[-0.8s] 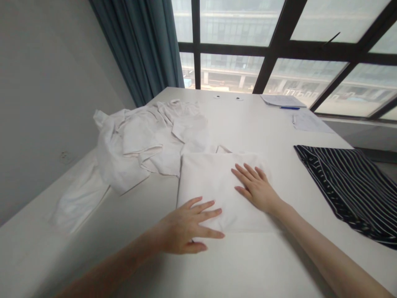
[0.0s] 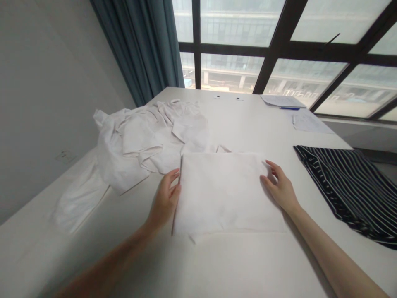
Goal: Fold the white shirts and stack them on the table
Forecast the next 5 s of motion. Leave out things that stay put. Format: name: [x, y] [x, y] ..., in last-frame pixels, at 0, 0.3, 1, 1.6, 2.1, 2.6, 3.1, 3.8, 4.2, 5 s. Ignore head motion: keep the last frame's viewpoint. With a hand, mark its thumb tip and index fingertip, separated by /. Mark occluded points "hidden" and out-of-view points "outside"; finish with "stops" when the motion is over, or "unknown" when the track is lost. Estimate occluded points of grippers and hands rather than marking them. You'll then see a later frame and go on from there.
folded white shirt: [226, 190] [225, 191] [231, 211] [240, 212] [240, 214] [241, 206] [232, 205] [224, 201] [228, 201] [229, 201]
left hand: [181, 184]/[179, 171] [177, 175]/[179, 171] [195, 205]/[210, 204] [197, 200]/[196, 205] [194, 195]/[194, 193] [189, 191]/[188, 180] [177, 176]/[178, 165] [191, 170]/[185, 157] [207, 190]/[217, 180] [201, 189]/[208, 177]
right hand: [262, 176]/[266, 162] [264, 176]/[264, 165] [235, 192]/[224, 169] [236, 179]/[232, 178] [240, 176]/[235, 176] [244, 165]/[244, 164] [243, 158]/[250, 166] [245, 177]/[248, 175] [248, 194]/[241, 182] [251, 261]/[235, 234]

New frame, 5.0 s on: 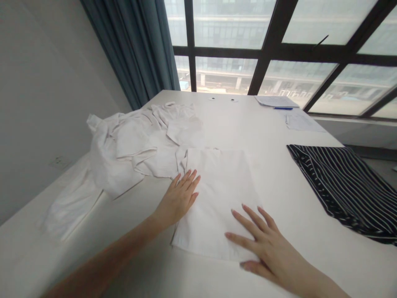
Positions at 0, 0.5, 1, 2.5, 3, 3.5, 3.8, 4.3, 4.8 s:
folded white shirt: [220, 201] [220, 201] [226, 204] hidden hidden [359, 188] [363, 213] stops
left hand: [195, 191]/[202, 178] [210, 233]/[223, 212] [200, 215]/[210, 205] [194, 203]/[200, 194] [195, 204]/[201, 194] [196, 204]/[202, 192] [189, 172]/[191, 160] [186, 169]/[187, 159] [173, 162]/[177, 158]
right hand: [244, 261]/[228, 235] [252, 184]/[253, 172] [242, 179]/[244, 169] unknown

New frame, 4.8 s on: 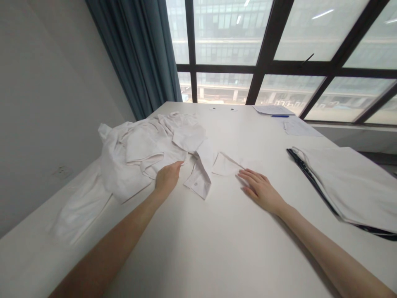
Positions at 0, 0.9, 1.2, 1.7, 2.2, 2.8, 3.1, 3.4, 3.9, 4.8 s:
white button-up shirt: [172, 150] [180, 161] [192, 158] [206, 191] [199, 189] [212, 186] [213, 187] [215, 189] [217, 190] [218, 192]
left hand: [179, 166]/[183, 162] [207, 188]/[217, 188] [230, 192]/[239, 190] [189, 173]/[193, 164] [160, 173]/[159, 163] [157, 186]/[159, 191] [166, 193]/[161, 197] [155, 190]/[150, 187] [178, 217]/[178, 215] [181, 219]/[180, 224]
right hand: [244, 187]/[238, 175] [240, 158]/[237, 157] [351, 117]/[341, 114] [302, 154]/[300, 150] [249, 149]/[246, 143] [264, 181]/[265, 167] [275, 199]/[273, 185] [285, 195]/[280, 185] [258, 230]/[254, 218] [267, 212]/[260, 206]

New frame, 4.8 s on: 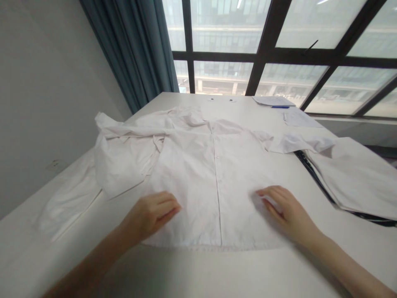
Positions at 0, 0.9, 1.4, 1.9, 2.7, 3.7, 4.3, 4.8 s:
white button-up shirt: [216, 182] [215, 191] [215, 190] [215, 189] [214, 188] [214, 184] [214, 183] [214, 188]
left hand: [177, 209]/[177, 214] [141, 207]/[140, 210] [211, 151]/[212, 143] [221, 155]/[220, 146] [219, 155]/[216, 143] [205, 139]/[203, 131] [200, 134]/[195, 129] [218, 150]/[215, 141]
right hand: [265, 201]/[258, 196] [298, 211]/[287, 198] [277, 133]/[276, 136] [252, 136]/[254, 135] [228, 144]/[227, 140] [230, 133]/[233, 128] [232, 135]/[233, 130] [222, 148]/[221, 141]

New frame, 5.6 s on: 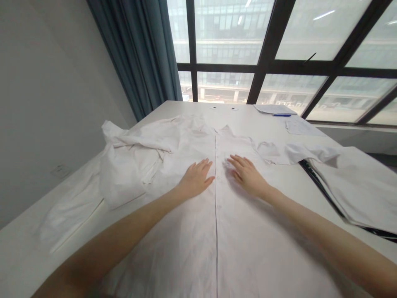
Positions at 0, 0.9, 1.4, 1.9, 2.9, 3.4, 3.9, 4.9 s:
left hand: [210, 175]/[210, 163] [190, 195]/[192, 178] [219, 176]/[224, 164] [219, 174]/[222, 163] [201, 162]/[199, 151] [201, 161]/[200, 150] [196, 157]/[192, 147] [192, 171]/[193, 160]
right hand: [234, 171]/[229, 161] [264, 193]/[261, 178] [219, 263]/[203, 232] outside/[197, 274] [223, 277]/[200, 250] [241, 199]/[230, 185] [241, 161]/[240, 153] [241, 161]/[240, 153]

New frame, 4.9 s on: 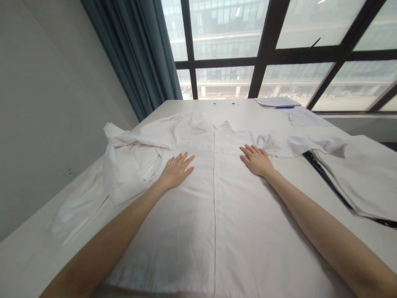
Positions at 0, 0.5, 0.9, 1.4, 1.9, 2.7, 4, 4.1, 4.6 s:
left hand: [193, 167]/[193, 157] [190, 166]/[190, 157] [190, 168]/[191, 157] [203, 191]/[205, 175] [187, 221]/[193, 197] [204, 279]/[222, 242] [209, 284]/[210, 288] [210, 286]/[211, 289] [208, 292]/[208, 295]
right hand: [241, 156]/[240, 148] [236, 163]/[231, 154] [238, 165]/[233, 155] [250, 185]/[248, 168] [256, 229]/[245, 203] outside/[237, 257] [263, 294]/[256, 297] outside outside/[226, 289]

